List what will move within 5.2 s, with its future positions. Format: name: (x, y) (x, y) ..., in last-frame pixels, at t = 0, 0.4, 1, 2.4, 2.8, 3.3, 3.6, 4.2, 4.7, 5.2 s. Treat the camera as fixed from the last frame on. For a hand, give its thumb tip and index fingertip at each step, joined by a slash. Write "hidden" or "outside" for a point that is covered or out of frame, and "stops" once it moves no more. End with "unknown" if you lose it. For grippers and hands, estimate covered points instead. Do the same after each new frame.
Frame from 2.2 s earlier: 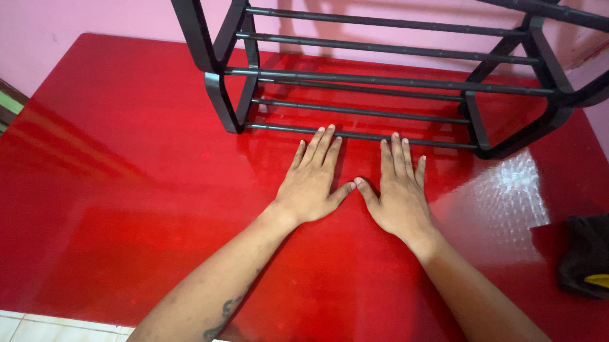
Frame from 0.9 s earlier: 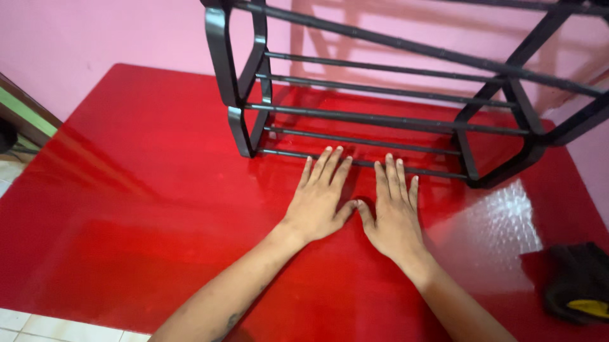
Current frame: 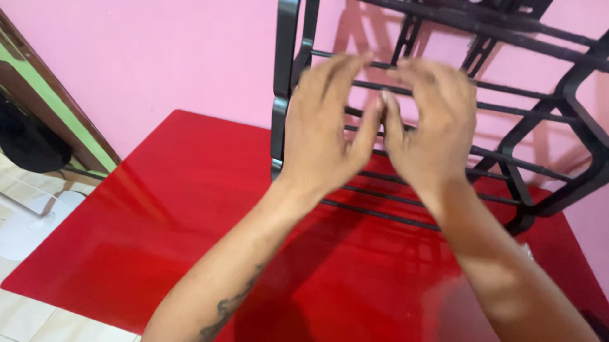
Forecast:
black rack rod: hidden hidden hidden (262, 160) (459, 216) (361, 300) (317, 266) (315, 282) (320, 279) (331, 266)
gray, black and yellow cloth: outside outside outside outside outside outside (457, 326) (428, 294) (426, 294) (432, 293)
left hand: (375, 106)/(363, 60) outside outside (276, 166)/(279, 146) (539, 299)/(498, 243) (461, 250)/(455, 237) (415, 276)/(429, 259) (391, 290)/(390, 283) (391, 290)/(389, 279) (400, 280)/(396, 270)
right hand: (389, 96)/(395, 77) outside outside (370, 278)/(420, 258) (587, 325)/outside (511, 324)/(521, 319) (473, 304)/(479, 300) (429, 298)/(423, 274) (418, 291)/(411, 277) (431, 303)/(418, 270)

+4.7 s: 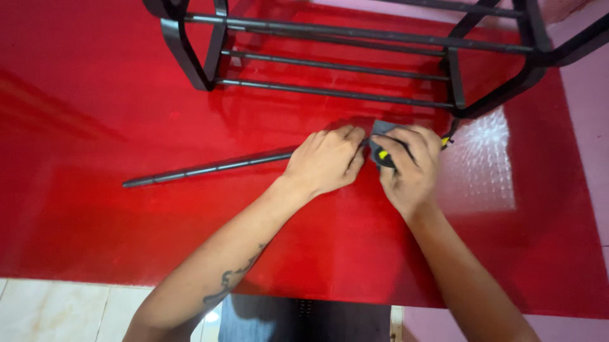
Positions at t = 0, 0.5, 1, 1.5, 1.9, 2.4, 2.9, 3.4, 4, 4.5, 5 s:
black rack rod: (276, 157) (286, 139) (272, 137) (273, 141) (273, 145) (253, 137) (264, 135) (302, 145) stops
gray, black and yellow cloth: (392, 148) (401, 143) (393, 143) (393, 144) (395, 143) (401, 149) (400, 162) (436, 135) (427, 131) (430, 130) (411, 135)
left hand: (357, 153)/(355, 142) (366, 141)/(361, 130) (362, 141)/(353, 131) (363, 143)/(345, 139) (365, 144)/(344, 140) (369, 148)/(356, 141) (375, 152)/(366, 145) (376, 139)/(362, 134) (373, 129)/(364, 119) stops
right hand: (387, 149)/(380, 136) (400, 158)/(388, 126) (384, 150)/(377, 140) (382, 154)/(377, 148) (381, 152)/(378, 147) (402, 153)/(386, 129) (397, 170)/(390, 144) (433, 138)/(421, 112) (428, 141)/(427, 104) (438, 129)/(442, 101) (412, 146)/(408, 114)

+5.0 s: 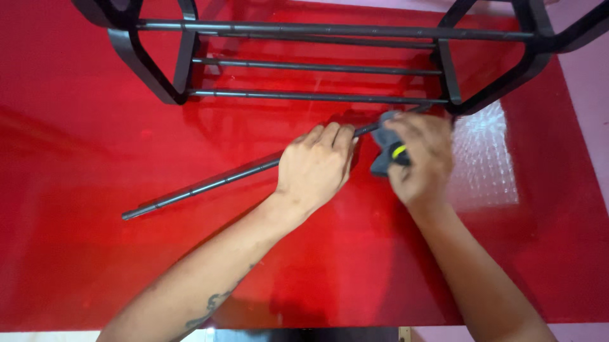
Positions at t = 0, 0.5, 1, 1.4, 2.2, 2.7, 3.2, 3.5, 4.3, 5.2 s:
black rack rod: (281, 161) (285, 158) (291, 157) (289, 160) (287, 161) (283, 163) (293, 163) (294, 161) (286, 159) (279, 158)
gray, black and yellow cloth: (396, 145) (389, 151) (384, 152) (384, 154) (424, 135) (420, 136) (407, 140) (383, 155) (422, 137) (428, 139)
left hand: (351, 140)/(345, 133) (352, 142)/(348, 127) (349, 143)/(345, 135) (345, 142)/(342, 133) (355, 139)/(340, 139) (353, 142)/(345, 131) (341, 156)/(354, 127) (337, 155)/(352, 128) (336, 153)/(346, 126) (342, 148)/(344, 133)
right hand: (399, 156)/(392, 122) (380, 158)/(375, 136) (381, 160)/(370, 139) (377, 165)/(375, 137) (430, 133)/(429, 111) (429, 131)/(430, 111) (415, 131)/(412, 111) (382, 160)/(371, 135) (427, 137)/(417, 119) (433, 135)/(424, 130)

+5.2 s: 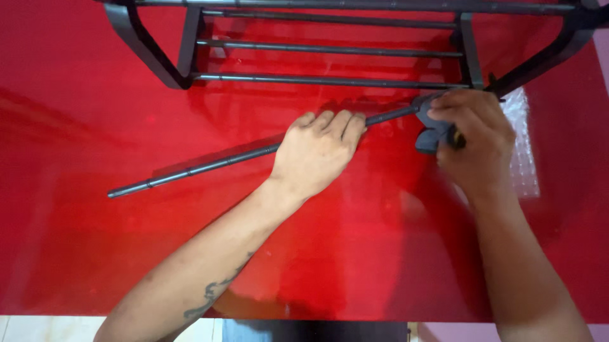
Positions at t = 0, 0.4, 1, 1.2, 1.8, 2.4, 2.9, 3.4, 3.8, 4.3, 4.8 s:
black rack rod: (284, 146) (292, 148) (310, 141) (315, 143) (308, 144) (312, 142) (304, 144) (306, 142) (335, 134) (344, 131) (339, 133)
gray, black and yellow cloth: (442, 125) (423, 130) (418, 132) (426, 133) (403, 136) (403, 135) (404, 137) (398, 141) (398, 140) (398, 139) (393, 141)
left hand: (350, 136)/(351, 120) (354, 137)/(353, 123) (351, 137)/(353, 122) (347, 139)/(349, 129) (352, 139)/(354, 121) (357, 138)/(348, 129) (344, 144)/(354, 124) (346, 150)/(359, 126) (339, 145)/(348, 124) (356, 135)/(344, 132) (354, 137)/(338, 135)
right hand: (446, 122)/(437, 116) (421, 145)/(408, 130) (411, 151)/(403, 128) (416, 133)/(410, 123) (393, 148)/(384, 135) (386, 146)/(384, 136) (392, 145)/(385, 135) (400, 160)/(384, 137) (400, 151)/(382, 135) (383, 146)/(380, 134) (378, 152)/(374, 140)

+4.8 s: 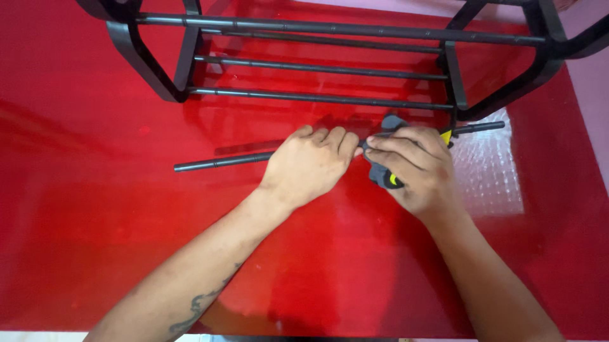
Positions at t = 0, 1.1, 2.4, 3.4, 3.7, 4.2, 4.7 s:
black rack rod: (341, 146) (318, 148) (316, 149) (311, 144) (307, 142) (304, 140) (293, 138)
gray, black and yellow cloth: (392, 155) (396, 162) (399, 163) (404, 161) (420, 157) (422, 152) (417, 157)
left hand: (355, 151)/(340, 148) (345, 151)/(333, 149) (336, 158)/(346, 148) (338, 152)/(348, 139) (331, 151)/(358, 129) (336, 147)/(344, 130) (349, 142)/(321, 141)
right hand: (378, 165)/(373, 154) (396, 166)/(381, 151) (393, 168)/(382, 154) (404, 168)/(388, 141) (419, 156)/(407, 129) (427, 154)/(410, 130) (416, 160)/(406, 142)

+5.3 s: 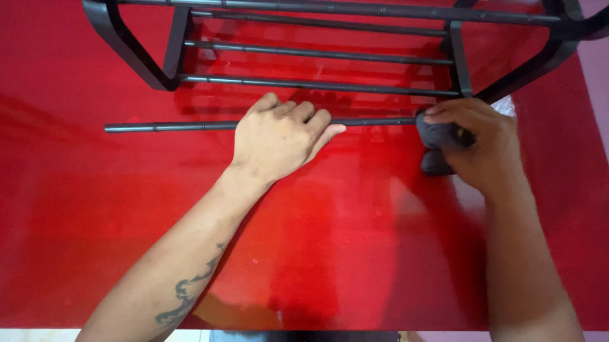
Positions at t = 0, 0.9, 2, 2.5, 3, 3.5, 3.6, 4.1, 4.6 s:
black rack rod: (281, 124) (278, 128) (328, 139) (329, 141) (327, 144) (318, 149) (316, 143) (319, 147) (320, 150)
gray, black and yellow cloth: (442, 139) (431, 153) (385, 142) (376, 153) (378, 160) (369, 166) (378, 160) (389, 162) (392, 164)
left hand: (338, 128)/(310, 125) (345, 139)/(334, 131) (351, 138)/(339, 127) (341, 143)/(345, 120) (339, 151)/(345, 135) (326, 156)/(337, 138) (327, 153)/(335, 137) (329, 155)/(337, 138) (334, 156)/(339, 140)
right hand: (445, 137)/(432, 114) (423, 149)/(411, 129) (387, 164)/(373, 134) (385, 166)/(378, 136) (377, 169)/(366, 148) (366, 173)/(353, 155) (373, 173)/(365, 155) (378, 164)/(375, 152) (383, 162)/(378, 152)

